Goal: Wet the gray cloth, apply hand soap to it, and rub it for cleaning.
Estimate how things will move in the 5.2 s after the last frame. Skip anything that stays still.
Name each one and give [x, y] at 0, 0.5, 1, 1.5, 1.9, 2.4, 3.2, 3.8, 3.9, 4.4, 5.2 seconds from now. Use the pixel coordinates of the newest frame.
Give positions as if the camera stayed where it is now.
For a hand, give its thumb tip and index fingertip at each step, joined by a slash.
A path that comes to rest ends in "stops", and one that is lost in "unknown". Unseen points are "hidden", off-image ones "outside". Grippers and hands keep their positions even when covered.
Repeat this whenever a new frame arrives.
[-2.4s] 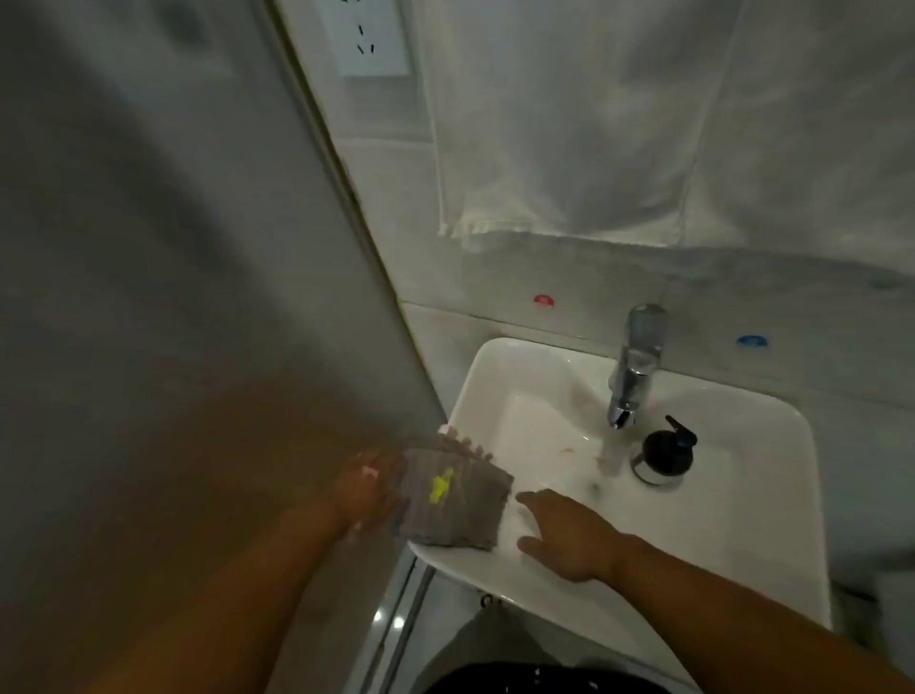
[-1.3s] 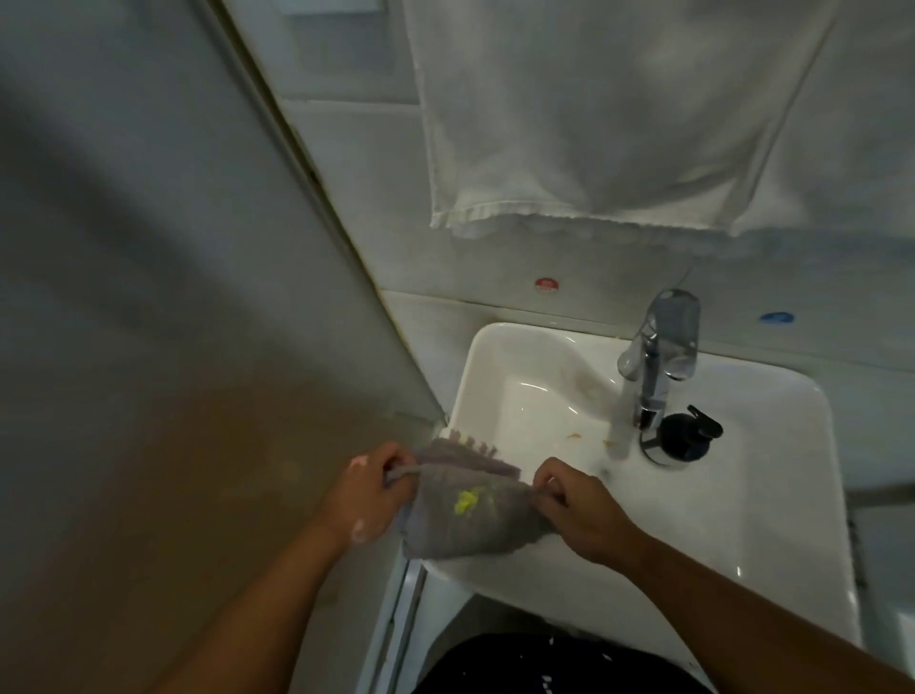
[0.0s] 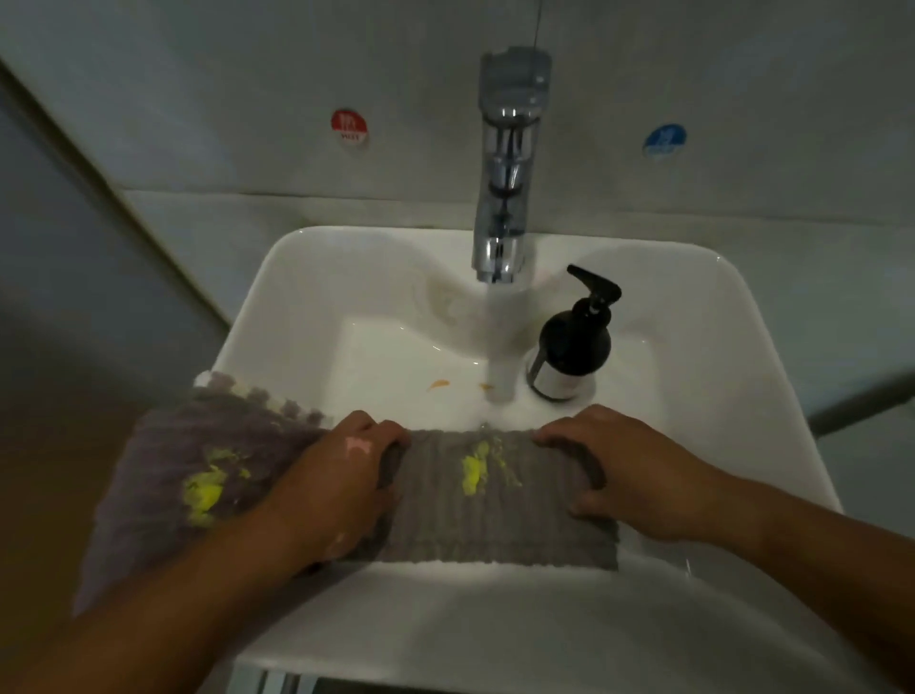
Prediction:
gray cloth: [489, 498] [490, 500] [499, 492] [498, 494] [500, 494] [500, 493] [503, 491] stops
left hand: [400, 485]/[415, 435] [408, 514]/[416, 432] [424, 500]/[421, 419] [426, 504]/[423, 420] [425, 504]/[423, 422] [426, 504]/[423, 422] [431, 502]/[430, 413] [438, 495]/[434, 408] [438, 495]/[434, 408] [437, 493]/[432, 408] [440, 496]/[440, 414]
right hand: [565, 504]/[529, 436] [590, 518]/[557, 450] [500, 269]/[536, 146] [487, 85]/[488, 76] [485, 77]/[491, 78] [490, 30]/[487, 47] [485, 19]/[486, 31] [484, 21]/[486, 33] [487, 24]/[485, 36] [488, 14]/[484, 30] [490, 103]/[500, 70]

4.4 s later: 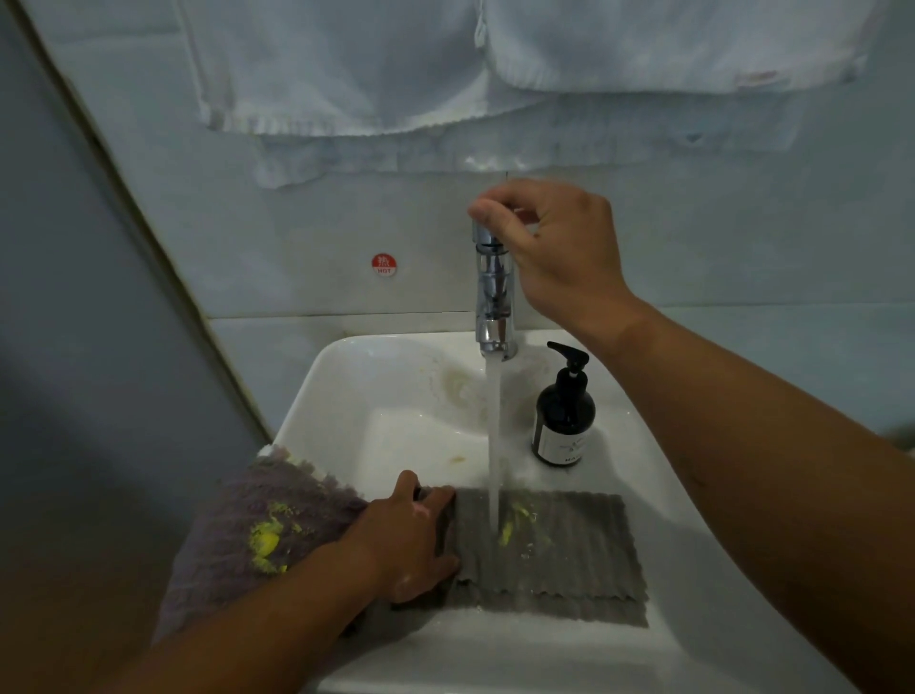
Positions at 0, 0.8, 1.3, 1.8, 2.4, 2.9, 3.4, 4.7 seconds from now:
black soap pump bottle: [565, 415] [565, 415] [565, 415] [563, 424] [605, 535] [603, 546] [574, 421] [588, 398]
right hand: [475, 194]/[474, 202] [480, 237]/[485, 221] [546, 357]/[594, 292] [533, 432]/[552, 375] [571, 551]/[511, 448] [571, 576]/[513, 488] [533, 435]/[571, 326] [564, 559]/[553, 481]

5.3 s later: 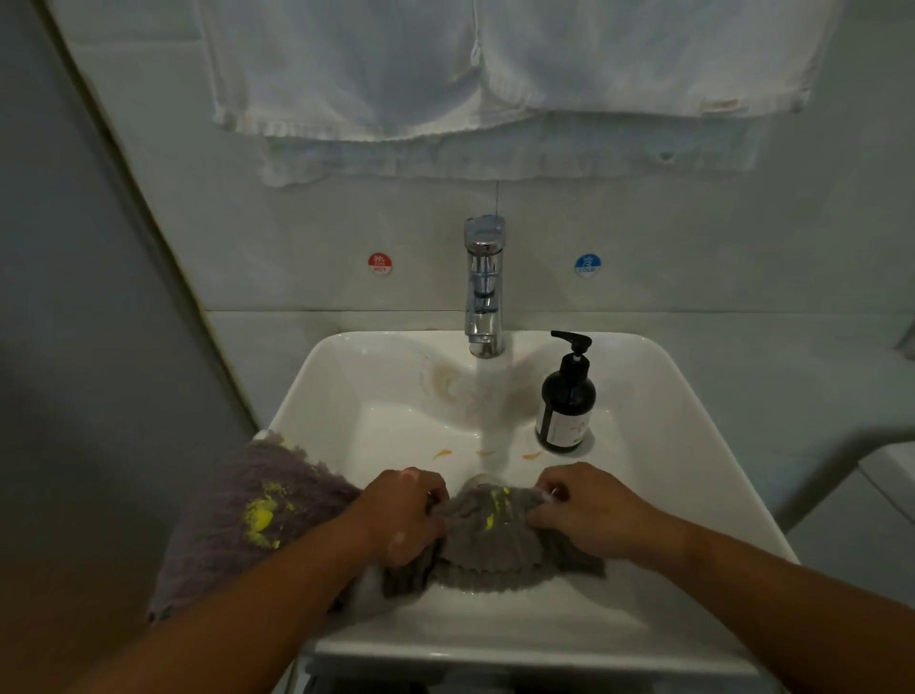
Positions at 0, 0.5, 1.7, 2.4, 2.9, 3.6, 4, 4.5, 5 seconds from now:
gray cloth: [490, 535] [500, 457] [495, 411] [505, 423] [501, 422] [510, 431] [511, 432] [492, 422] [507, 408]
left hand: [446, 515]/[446, 506] [479, 412]/[489, 419] [487, 381]/[501, 397] [501, 388]/[510, 406] [483, 375]/[496, 394] [498, 385]/[509, 405] [495, 383]/[509, 403] [469, 376]/[479, 393] [489, 389]/[500, 409]
right hand: [528, 510]/[543, 515] [507, 413]/[496, 407] [499, 383]/[489, 408] [510, 383]/[503, 401] [504, 388]/[496, 410] [511, 385]/[505, 411] [516, 380]/[508, 400] [492, 405]/[488, 430] [499, 390]/[492, 408]

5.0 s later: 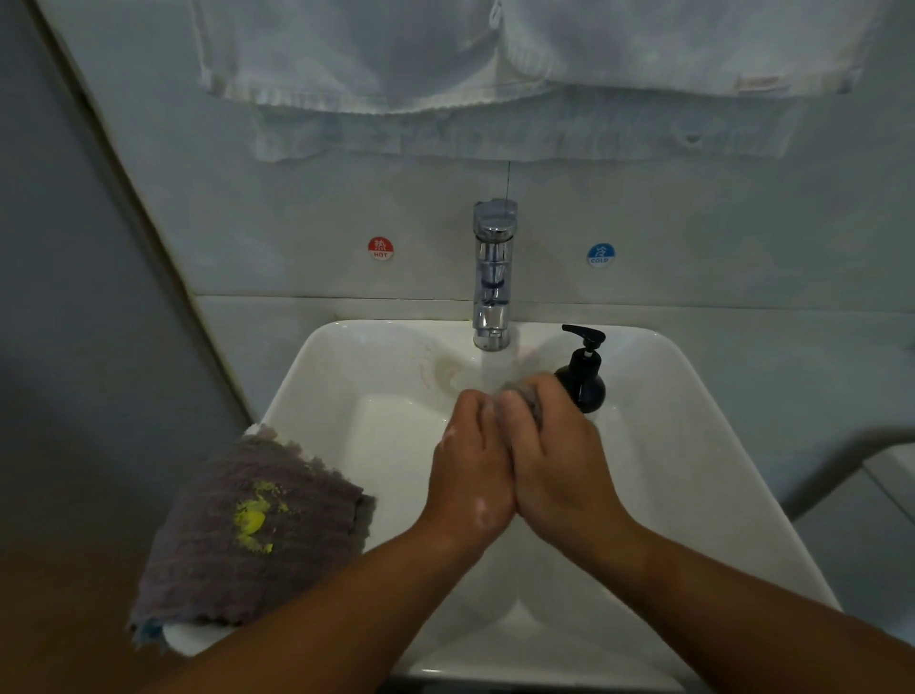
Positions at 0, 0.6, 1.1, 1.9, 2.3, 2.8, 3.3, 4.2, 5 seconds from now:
gray cloth: [518, 408] [510, 414] [507, 412] [507, 413] [515, 406] [527, 423] [512, 422] [516, 410] [525, 424]
left hand: [498, 387]/[509, 408] [487, 373]/[501, 389] [478, 373]/[491, 392] [474, 376]/[488, 390] [488, 380]/[501, 400] [517, 395]/[528, 417] [491, 376]/[503, 394] [488, 376]/[500, 397] [505, 388]/[518, 409]
right hand: [510, 388]/[501, 408] [512, 393]/[501, 414] [502, 398]/[496, 419] [502, 399]/[497, 421] [514, 390]/[507, 411] [531, 381]/[517, 400] [516, 397]/[505, 421] [511, 394]/[504, 415] [527, 378]/[516, 395]

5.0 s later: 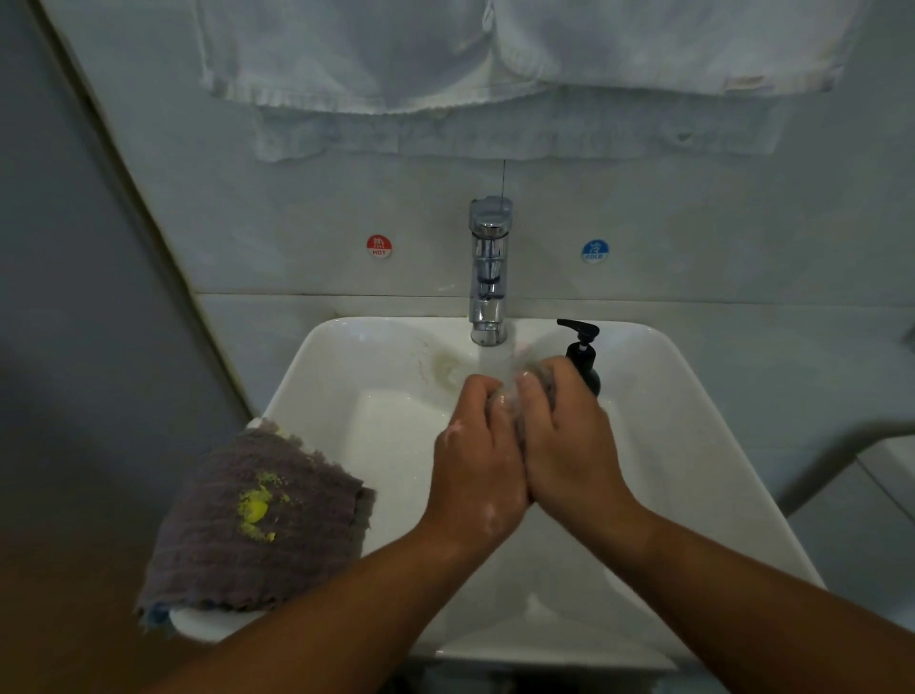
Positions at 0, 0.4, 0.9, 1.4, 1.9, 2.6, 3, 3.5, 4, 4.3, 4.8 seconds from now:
gray cloth: [520, 415] [525, 418] [525, 435] [500, 429] [502, 445] [506, 419] [507, 431] [504, 428] [503, 435] [502, 428] [499, 410]
left hand: [500, 380]/[513, 401] [508, 383]/[522, 408] [511, 391]/[518, 408] [429, 410]/[430, 402] [430, 411]/[438, 388] [488, 406]/[474, 382] [480, 400]/[494, 396] [468, 380]/[474, 378] [472, 377]/[484, 391] [464, 380]/[485, 388] [483, 387]/[490, 394]
right hand: [522, 370]/[511, 387] [530, 364]/[518, 379] [530, 372]/[522, 392] [564, 412]/[552, 389] [558, 406]/[558, 383] [515, 399]/[522, 359] [519, 395]/[515, 391] [524, 378]/[525, 384] [508, 393]/[502, 410] [503, 400]/[499, 411] [502, 377]/[497, 385]

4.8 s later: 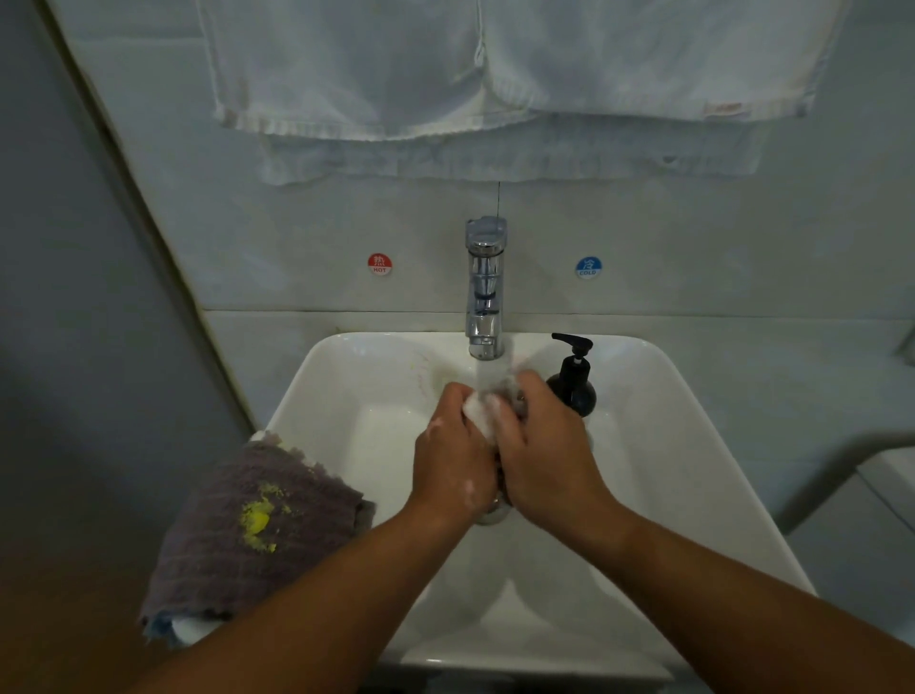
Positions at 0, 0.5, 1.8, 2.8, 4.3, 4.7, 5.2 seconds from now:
gray cloth: [495, 422] [515, 427] [517, 439] [503, 447] [499, 451] [504, 451] [512, 432]
left hand: [480, 400]/[487, 406] [497, 404]/[507, 418] [498, 397]/[505, 403] [468, 408]/[492, 401] [469, 395]/[483, 392] [472, 398]/[482, 389] [492, 403]/[503, 408]
right hand: [497, 389]/[493, 397] [524, 381]/[520, 399] [534, 401]/[520, 415] [512, 406]/[506, 424] [500, 413]/[495, 430] [504, 411]/[501, 427] [515, 384]/[513, 403]

